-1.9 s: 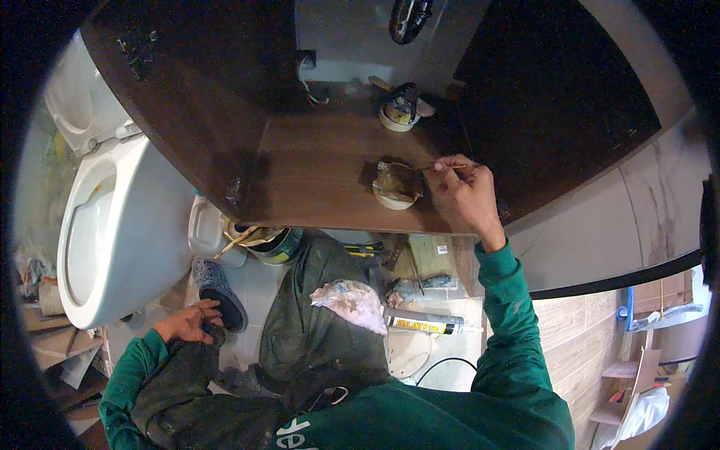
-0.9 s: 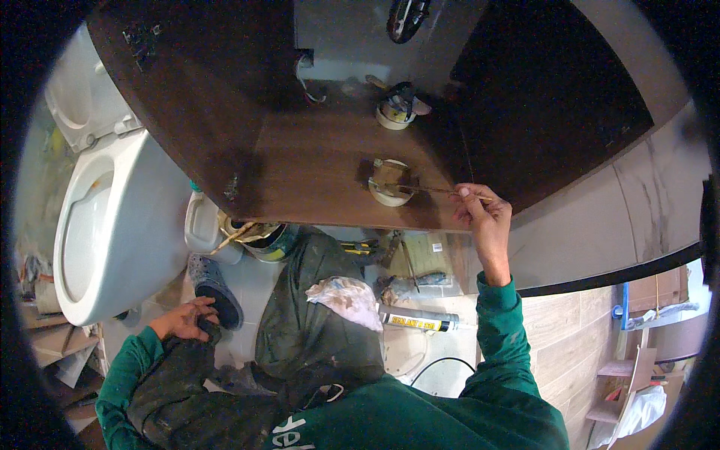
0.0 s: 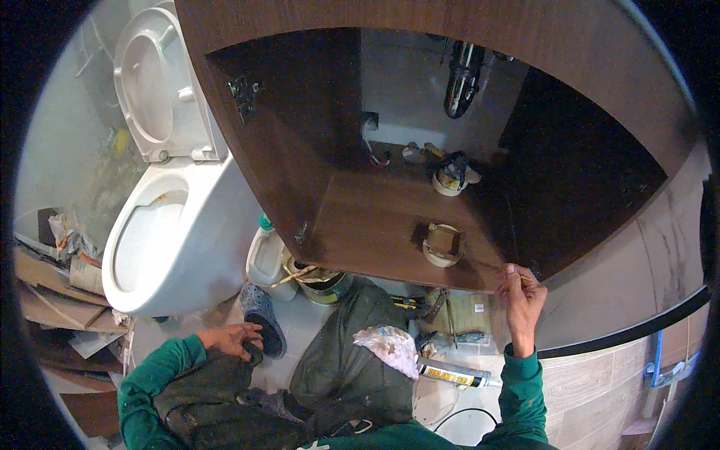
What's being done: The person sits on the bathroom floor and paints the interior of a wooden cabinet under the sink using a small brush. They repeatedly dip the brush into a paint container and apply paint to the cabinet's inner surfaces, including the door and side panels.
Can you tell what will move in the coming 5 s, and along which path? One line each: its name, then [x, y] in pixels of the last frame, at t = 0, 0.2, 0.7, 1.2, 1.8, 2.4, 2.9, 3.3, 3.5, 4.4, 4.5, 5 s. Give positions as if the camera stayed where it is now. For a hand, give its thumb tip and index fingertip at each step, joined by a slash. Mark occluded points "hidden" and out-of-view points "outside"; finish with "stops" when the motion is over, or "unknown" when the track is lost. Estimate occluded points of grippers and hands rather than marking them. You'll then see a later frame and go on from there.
small thin paintbrush: [506, 270] [520, 269] [409, 58] [375, 23] [369, 14] [368, 14] [371, 14] [368, 13] [371, 11] hidden hidden hidden
right hand: [511, 268]/[503, 270] [523, 265]/[514, 261] [421, 75]/[417, 64] [382, 33]/[380, 25] [374, 22]/[373, 16] [375, 24]/[374, 17] [377, 26]/[376, 19] [372, 19]/[374, 15] [374, 21]/[375, 18] [380, 20]/[377, 14] [380, 18]/[377, 12] [383, 7]/[380, 3]

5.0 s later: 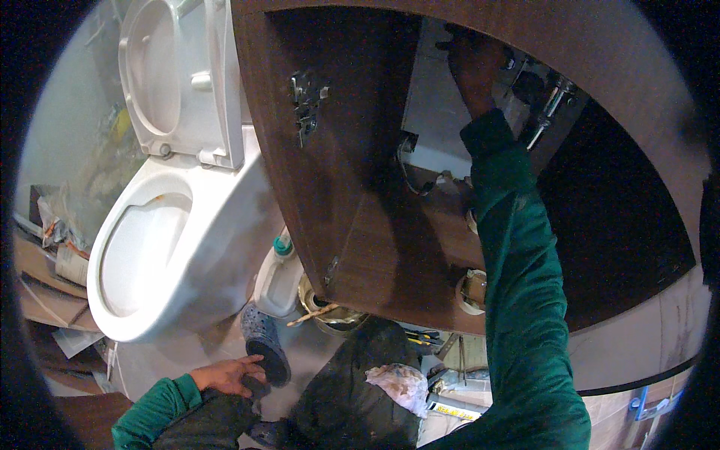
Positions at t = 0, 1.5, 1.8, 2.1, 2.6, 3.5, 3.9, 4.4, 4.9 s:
small thin paintbrush: hidden [525, 278] [446, 179] [424, 91] [425, 77] [430, 387] [443, 408] [431, 404] [395, 399]
stained white rag: [398, 386] [398, 386] [398, 386] [398, 386] [398, 386] [402, 385] [406, 391] [402, 386] [347, 384]
left hand: [249, 398]/[265, 380] [245, 390]/[263, 374] [246, 392]/[262, 379] [247, 395]/[263, 381] [248, 397]/[264, 384] [242, 383]/[259, 372] [244, 385]/[259, 373] [245, 384]/[260, 373] [313, 395]/[310, 369]
right hand: [454, 19]/[450, 13] [587, 255]/[564, 264] [467, 106]/[468, 97] [415, 54]/[412, 39] [425, 51]/[419, 34] [417, 377]/[391, 371] [424, 384]/[402, 376] [416, 389]/[414, 385] [381, 379]/[355, 367]

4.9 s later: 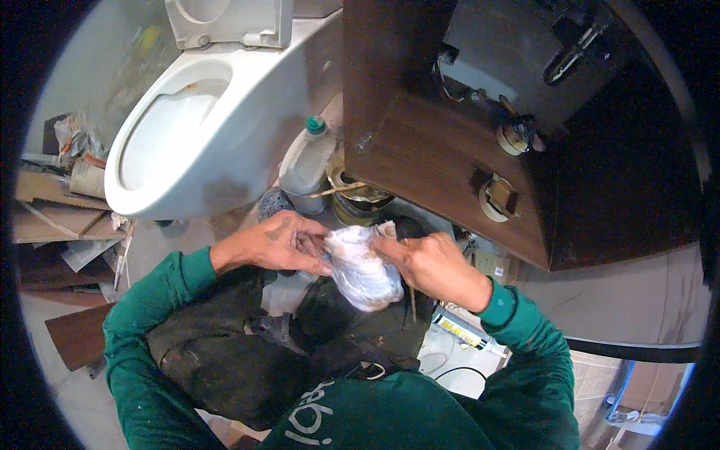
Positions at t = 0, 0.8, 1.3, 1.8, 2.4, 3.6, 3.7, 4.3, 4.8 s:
small thin paintbrush: [411, 287] [438, 280] [390, 226] [388, 208] [384, 199] [310, 229] [310, 224] [311, 189] [316, 193]
stained white rag: [363, 265] [301, 270] [312, 290] [295, 282] [290, 282] [308, 254] [351, 235] [466, 272] [476, 247]
left hand: [327, 271]/[328, 247] [286, 252]/[306, 243] [303, 274]/[317, 271] [289, 270]/[299, 268] [285, 270]/[295, 268] [307, 244]/[319, 252] [308, 219]/[321, 234] [331, 185]/[342, 212] [337, 201]/[338, 226]
right hand: [399, 263]/[375, 244] [462, 250]/[452, 258] [411, 242]/[411, 232] [400, 220]/[398, 211] [396, 213]/[394, 204] [328, 253]/[330, 243] [311, 250]/[316, 238] [468, 281]/[484, 252] [483, 246]/[489, 227]

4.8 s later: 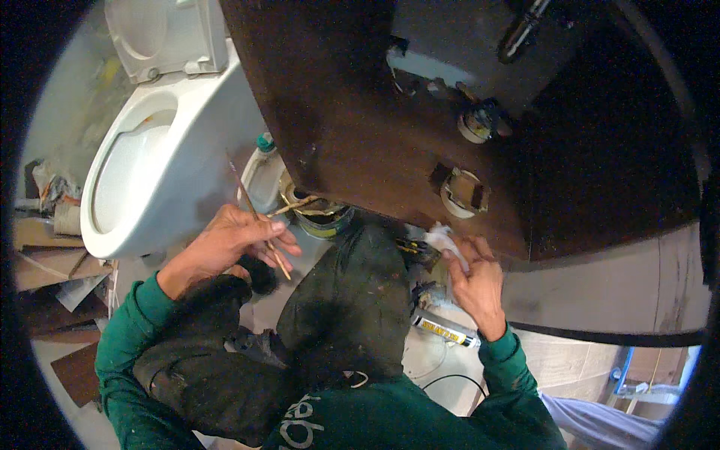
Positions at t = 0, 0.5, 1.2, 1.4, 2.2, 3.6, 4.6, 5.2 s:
small thin paintbrush: [259, 218] [271, 243] [262, 247] [264, 240] [253, 243] [331, 252] [502, 206] [503, 193]
stained white rag: [446, 245] [369, 118] [359, 196] [366, 152] hidden [379, 276] stops
left hand: [279, 224]/[287, 247] [288, 272]/[286, 282] [273, 274]/[274, 281] [275, 274]/[272, 283] [261, 270]/[258, 281] [333, 230]/[348, 246] [307, 274]/[296, 265] [293, 273]/[288, 257]
right hand: [450, 246]/[454, 225] [372, 136]/[379, 134] [372, 206]/[352, 189] [381, 173]/[364, 154] [373, 77]/[382, 77] [336, 296]/[346, 257] [518, 202]/[514, 205] [523, 193]/[518, 195]

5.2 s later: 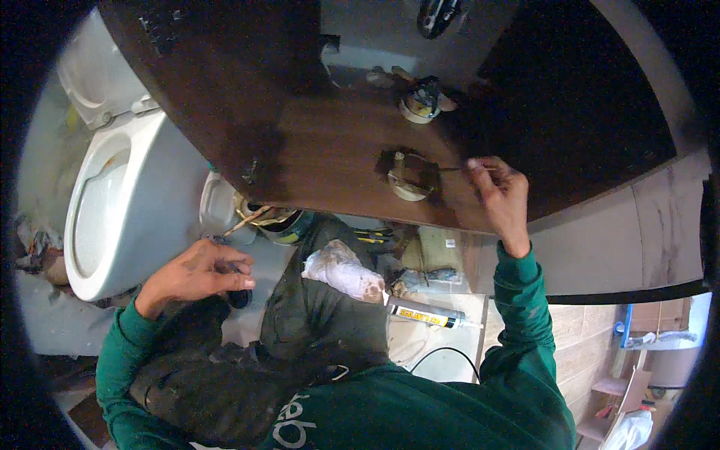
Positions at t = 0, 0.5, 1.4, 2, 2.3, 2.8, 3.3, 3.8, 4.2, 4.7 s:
small thin paintbrush: [452, 169] [455, 170] [458, 174] [541, 189] [521, 148] hidden hidden hidden hidden hidden
left hand: [252, 283]/[249, 269] [251, 289]/[246, 269] [249, 286]/[244, 273] [227, 309]/[224, 289] [213, 312]/[220, 302] stops
right hand: [472, 164]/[469, 167] [459, 164]/[461, 171] [471, 168]/[470, 171] [557, 191]/[551, 188] [523, 151]/[525, 141] [460, 145]/[466, 126] [455, 126]/[462, 116] [456, 130]/[463, 117] [464, 120]/[471, 111] [465, 119]/[470, 110]

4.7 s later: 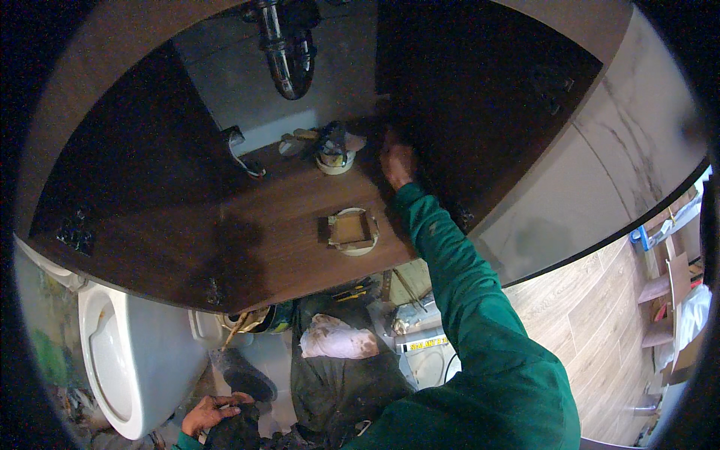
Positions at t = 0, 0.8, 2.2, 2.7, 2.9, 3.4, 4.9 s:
small thin paintbrush: hidden hidden [393, 149] [400, 210] [390, 204] [377, 209] [383, 197]
left hand: [241, 414]/[248, 404] [240, 413]/[248, 404] [244, 416]/[249, 404] [247, 429]/[253, 403] stops
right hand: [385, 143]/[387, 132] [386, 143]/[387, 128] [396, 168]/[398, 150] [418, 188]/[413, 200] [397, 187]/[393, 200] [384, 195]/[382, 204] [384, 187]/[386, 198]

